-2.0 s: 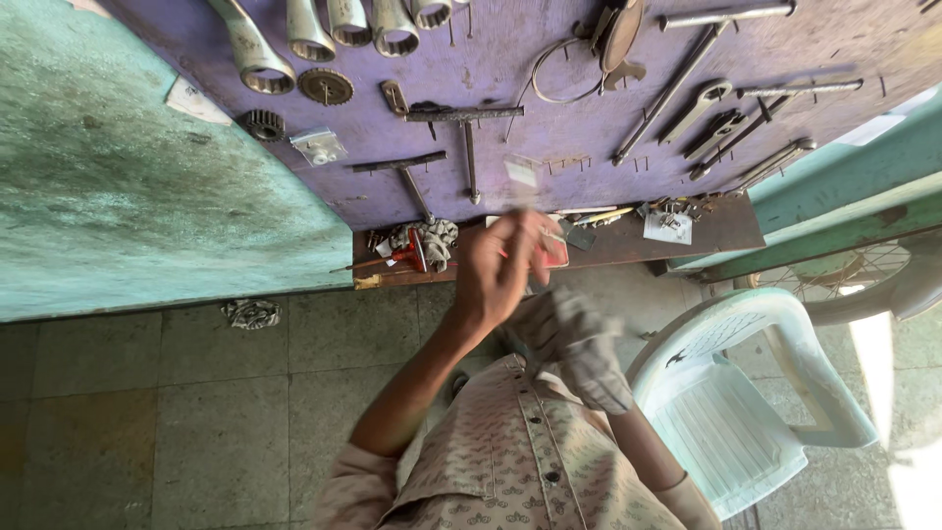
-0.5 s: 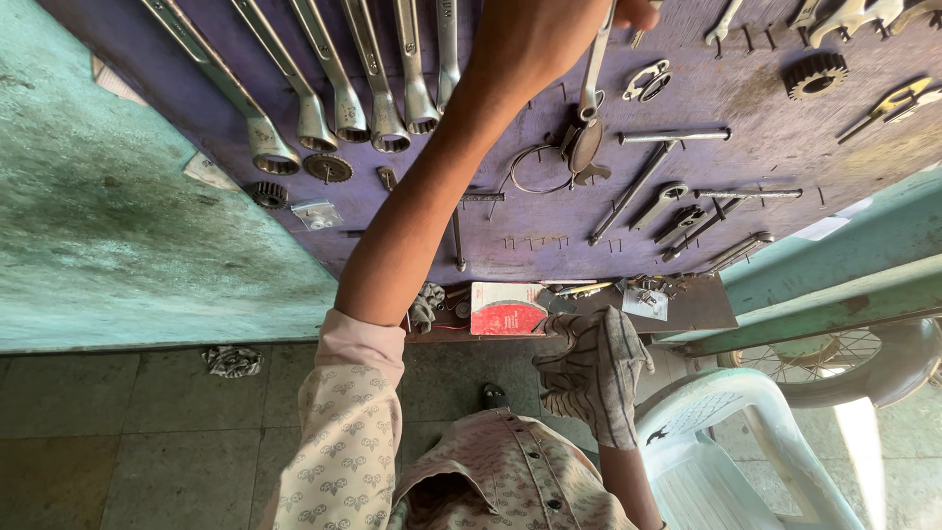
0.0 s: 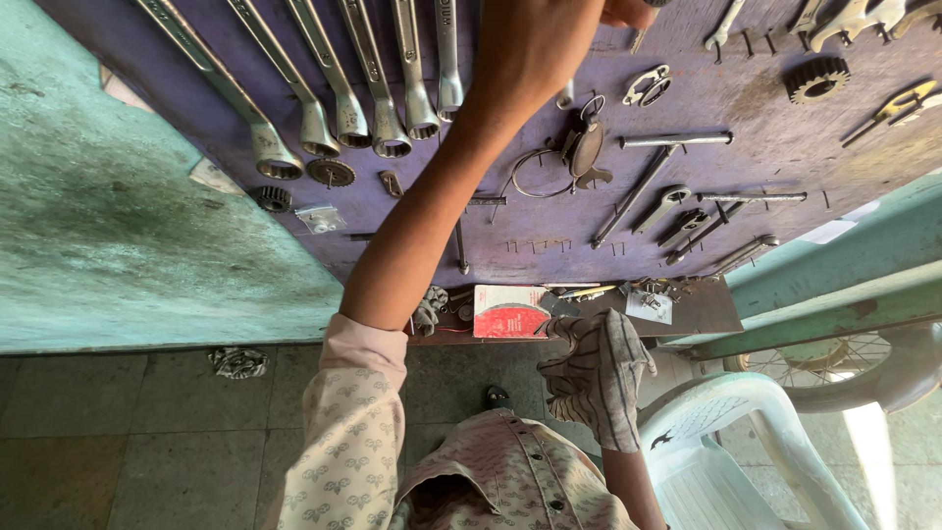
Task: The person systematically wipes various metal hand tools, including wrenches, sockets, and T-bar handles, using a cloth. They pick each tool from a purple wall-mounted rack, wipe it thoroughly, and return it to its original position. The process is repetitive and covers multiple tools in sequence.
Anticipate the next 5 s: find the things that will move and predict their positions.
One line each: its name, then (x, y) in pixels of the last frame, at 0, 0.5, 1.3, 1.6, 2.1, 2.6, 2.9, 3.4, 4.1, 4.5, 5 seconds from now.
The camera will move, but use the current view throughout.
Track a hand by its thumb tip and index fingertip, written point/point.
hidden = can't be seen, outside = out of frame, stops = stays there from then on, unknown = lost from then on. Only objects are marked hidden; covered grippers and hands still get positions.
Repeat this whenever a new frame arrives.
striped cloth rag: (601, 374) (600, 368) (608, 352) (606, 342) (510, 368) (431, 373) (432, 406) (451, 389) (439, 425) (444, 407) (427, 438)
small black T-handle wrench: (402, 233) (402, 233) (402, 233) (402, 233) (388, 254) (380, 297) (375, 331) (362, 403) (319, 418) (292, 422) (253, 427)
right hand: (574, 352)/(606, 311) (590, 342)/(609, 305) (591, 324)/(606, 292) (608, 301)/(596, 296) (522, 316)/(489, 320) (404, 353)/(420, 342) (416, 369)/(433, 357) (469, 336)/(434, 306) (405, 391)/(417, 358) (406, 395)/(417, 369) (384, 400)/(393, 377)

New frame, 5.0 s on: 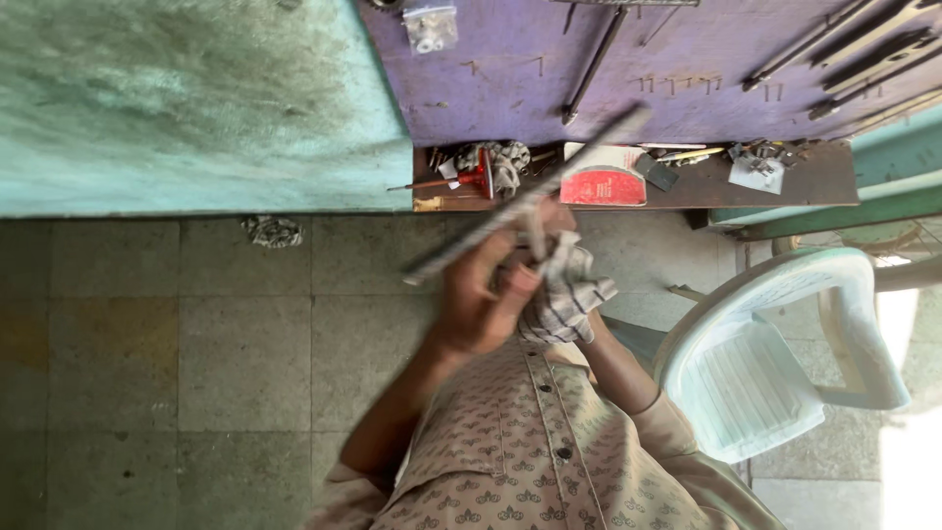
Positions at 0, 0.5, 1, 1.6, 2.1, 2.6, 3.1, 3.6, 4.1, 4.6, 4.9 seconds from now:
striped cloth rag: (565, 294) (599, 268) (663, 266) (687, 245) (697, 241) (711, 246) (703, 259) (666, 222) (713, 239) (673, 261) (631, 270)
small black T-handle wrench: (533, 224) (449, 136) (515, 110) (513, 71) (508, 83) (537, 79) stops
long dark T-handle socket wrench: (601, 50) (601, 50) (601, 50) (601, 50) (601, 50) (601, 50) (596, 105) (665, 145) (760, 201) (699, 244) (652, 232)
left hand: (533, 258)/(561, 222) (462, 161)/(472, 146) (515, 138)/(514, 134) (512, 88)/(508, 104) (510, 97)/(493, 116) (589, 99)/(565, 86) (597, 101)/(588, 115) (617, 260)/(619, 248) (632, 284)/(641, 259) (581, 299)/(587, 273) (568, 304)/(570, 291)
right hand: (519, 255)/(525, 233) (650, 242)/(633, 227) (699, 226)/(665, 218) (725, 204)/(693, 189) (754, 206)/(727, 186) (765, 216)/(741, 192) (690, 235)/(685, 217) (694, 190)/(696, 166) (742, 213)/(756, 183) (688, 223)/(708, 194) (617, 251)/(623, 220)

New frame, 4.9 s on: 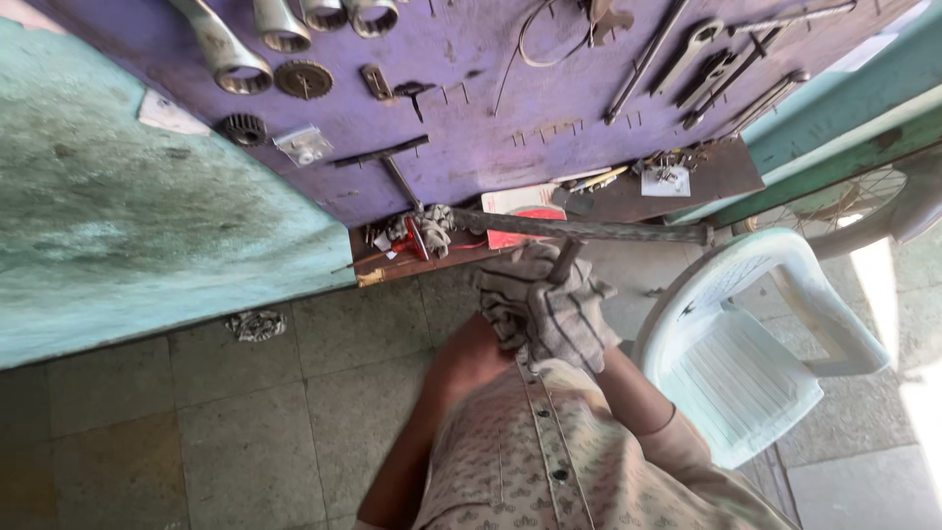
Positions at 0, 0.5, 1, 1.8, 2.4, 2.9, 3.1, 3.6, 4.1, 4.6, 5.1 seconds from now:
striped cloth rag: (548, 306) (573, 313) (581, 278) (565, 305) (569, 280) (537, 233) (591, 265) (586, 251) (536, 267) (590, 291) (623, 308)
long dark T-handle socket wrench: (564, 262) (515, 245) (536, 270) (477, 261) (479, 264) (557, 267) (628, 256) (569, 232) (502, 236) (504, 163) (462, 130)
left hand: (510, 345)/(509, 332) (544, 249)/(567, 241) (515, 280)/(522, 253) (501, 258)/(496, 232) (509, 257)/(500, 243) (547, 280)/(559, 263) (512, 300)/(539, 298) (537, 308)/(537, 271) (511, 254)/(496, 219) (512, 160)/(521, 166) (474, 134)/(470, 144)
right hand: (530, 290)/(528, 261) (539, 276)/(533, 247) (544, 288)/(551, 242) (552, 277)/(548, 255) (554, 289)/(561, 260) (541, 253)/(539, 229) (606, 229)/(604, 205) (555, 246)/(545, 231) (503, 263)/(494, 252) (619, 264)/(603, 257) (642, 292)/(631, 286)

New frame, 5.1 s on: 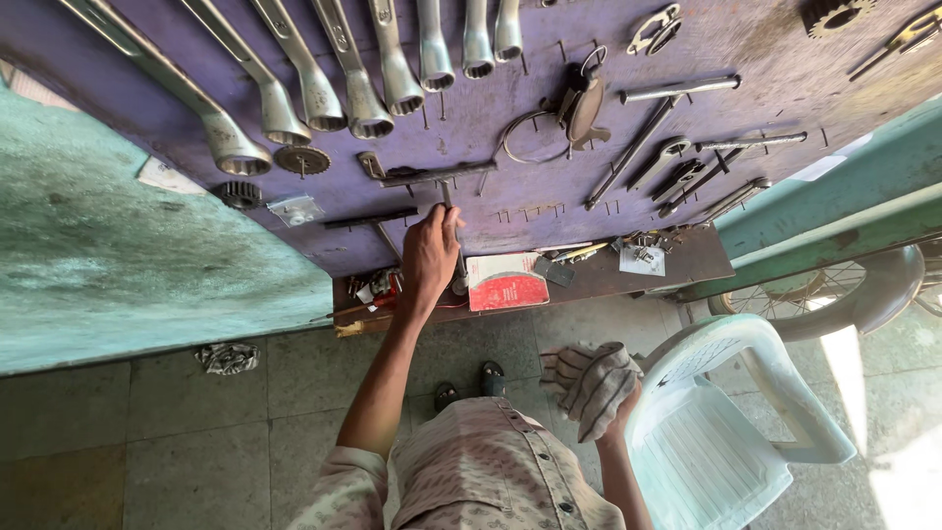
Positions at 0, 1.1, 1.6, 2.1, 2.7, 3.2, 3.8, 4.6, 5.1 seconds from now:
striped cloth rag: (593, 383) (594, 397) (700, 392) (844, 366) (811, 298) (769, 323) (729, 347) (769, 355) (728, 350)
long dark T-handle socket wrench: (447, 203) (451, 196) (471, 193) stops
shiny silver T-handle socket wrench: (643, 135) (643, 135) (643, 135) (670, 113) (727, 307) (816, 256) (742, 242) (729, 315) (618, 331)
left hand: (456, 213)/(452, 220) (466, 211)/(448, 229) (670, 160)/(654, 137) (683, 116)/(670, 132) (720, 333)/(719, 318) (668, 364)/(678, 347) (631, 365)/(606, 370) (693, 312)/(675, 312) (649, 327)/(641, 315)
right hand: (612, 368)/(602, 361) (617, 378)/(616, 373) (724, 368)/(712, 355) (813, 347)/(794, 331) (803, 290)/(776, 274) (766, 309)/(749, 284) (722, 320)/(675, 309) (768, 323)/(740, 293) (702, 310)/(676, 303)

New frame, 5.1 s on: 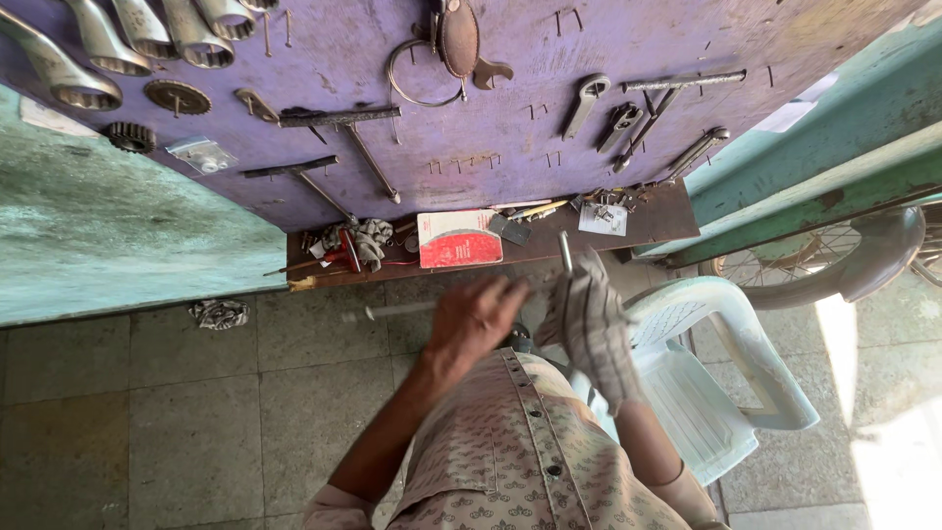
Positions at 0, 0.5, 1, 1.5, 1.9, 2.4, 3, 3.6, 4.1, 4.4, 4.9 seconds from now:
striped cloth rag: (592, 324) (575, 315) (598, 330) (582, 314) (560, 321) (590, 327) (612, 332) (617, 339) (627, 344) (642, 346) (669, 156)
shiny silver T-handle socket wrench: (493, 302) (560, 298) (563, 280) (569, 268) (561, 226) (548, 85) (541, 78) (536, 95) (522, 77) stops
mottled steel T-handle wrench: (652, 119) (652, 119) (652, 119) (652, 119) (652, 119) (652, 119) (652, 119) (652, 119) (652, 119) (652, 119) (644, 102)
left hand: (528, 299)/(522, 287) (552, 313)/(546, 309) (565, 281)/(531, 319) (560, 250)/(543, 297) (522, 235)/(538, 218) (563, 131)/(562, 141) (551, 112)/(550, 126) (553, 112)/(535, 128) (546, 99)/(513, 116) (588, 135)/(566, 151) (584, 245)/(568, 253)
right hand: (563, 281)/(551, 275) (576, 289)/(548, 283) (588, 269)/(571, 258) (576, 263)/(557, 257) (550, 277)/(529, 284) (579, 282)/(557, 288) (605, 311)/(588, 311) (613, 308)/(599, 305) (628, 310)/(618, 305) (639, 307)/(632, 301) (665, 115)/(668, 106)

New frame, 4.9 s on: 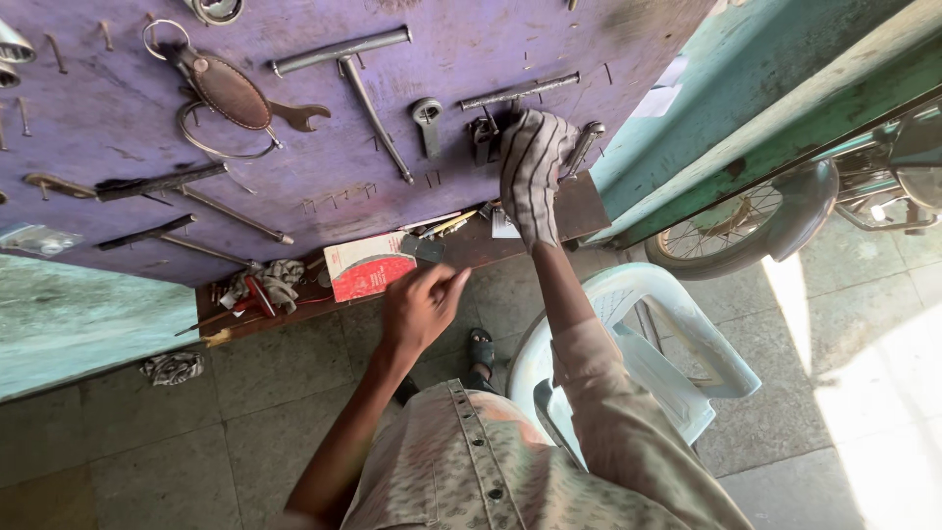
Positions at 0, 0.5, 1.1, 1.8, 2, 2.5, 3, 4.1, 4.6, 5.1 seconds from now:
striped cloth rag: (534, 169) (530, 184) (537, 331) (424, 370) (419, 375) (446, 365) (509, 360) (441, 405) (503, 376) (532, 365)
mottled steel T-handle wrench: (518, 109) (549, 129) (594, 276) (526, 293) (504, 274) (507, 294) (437, 245) (195, 367) (435, 397) (424, 255)
left hand: (465, 274)/(450, 284) (460, 319)/(448, 324) (427, 364)/(448, 367) (391, 325)/(410, 356) (391, 344)/(406, 366) (399, 342)/(408, 341) (444, 265)/(469, 276) (174, 401)/(242, 388) (461, 404)/(461, 391) (415, 270)/(409, 270)
right hand: (521, 130)/(523, 119) (528, 148)/(551, 133) (523, 300)/(538, 277) (419, 337)/(431, 335) (422, 333)/(435, 328) (410, 346)/(419, 333) (467, 346)/(468, 327) (416, 377)/(421, 356) (458, 352)/(459, 321) (505, 345)/(500, 318)

